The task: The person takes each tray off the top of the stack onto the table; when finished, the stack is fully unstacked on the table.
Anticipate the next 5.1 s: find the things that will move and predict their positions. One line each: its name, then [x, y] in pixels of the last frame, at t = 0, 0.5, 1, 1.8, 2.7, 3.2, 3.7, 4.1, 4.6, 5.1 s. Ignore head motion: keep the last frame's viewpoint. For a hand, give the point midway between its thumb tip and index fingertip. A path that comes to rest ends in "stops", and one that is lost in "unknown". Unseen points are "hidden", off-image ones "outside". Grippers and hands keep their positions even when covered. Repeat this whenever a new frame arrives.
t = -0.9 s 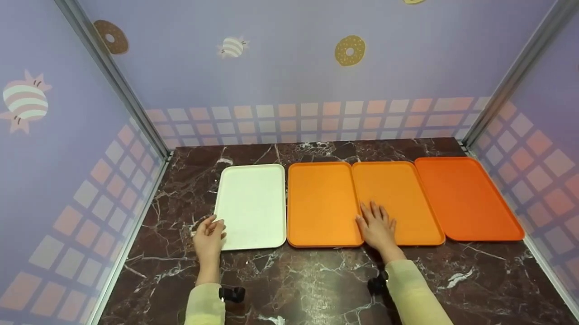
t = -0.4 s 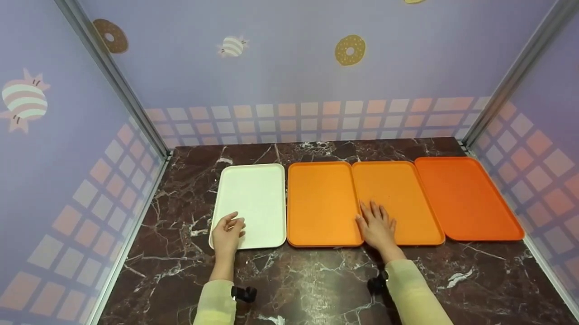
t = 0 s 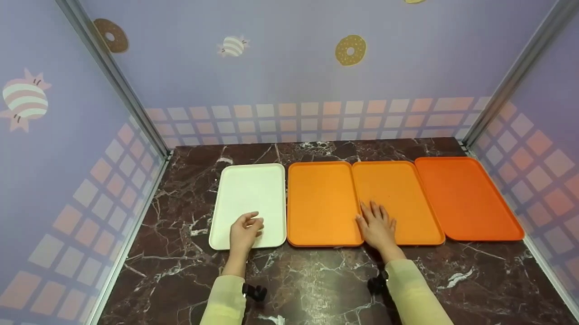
orange plastic tray: [323, 203] [323, 203] [323, 203] [324, 203] [315, 200] [315, 200] [313, 200] [311, 200] [307, 198] [294, 195]
left hand: [257, 212] [275, 213] [287, 214] [287, 216] [276, 212] [275, 215] [273, 215] [271, 216] [266, 216] [253, 215]

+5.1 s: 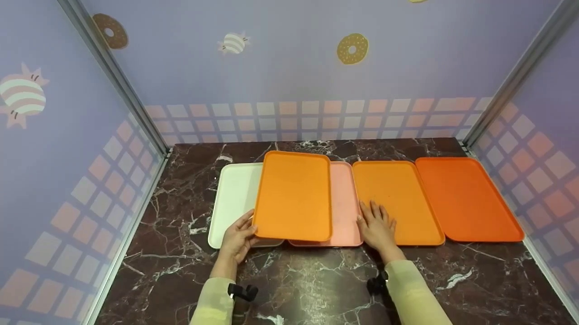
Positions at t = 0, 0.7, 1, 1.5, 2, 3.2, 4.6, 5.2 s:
orange plastic tray: [294, 194] [269, 193] [255, 191] [230, 191] [209, 195] [178, 205] stops
left hand: [253, 214] [227, 214] [213, 213] [186, 214] [163, 218] [125, 232] [135, 241] [132, 234]

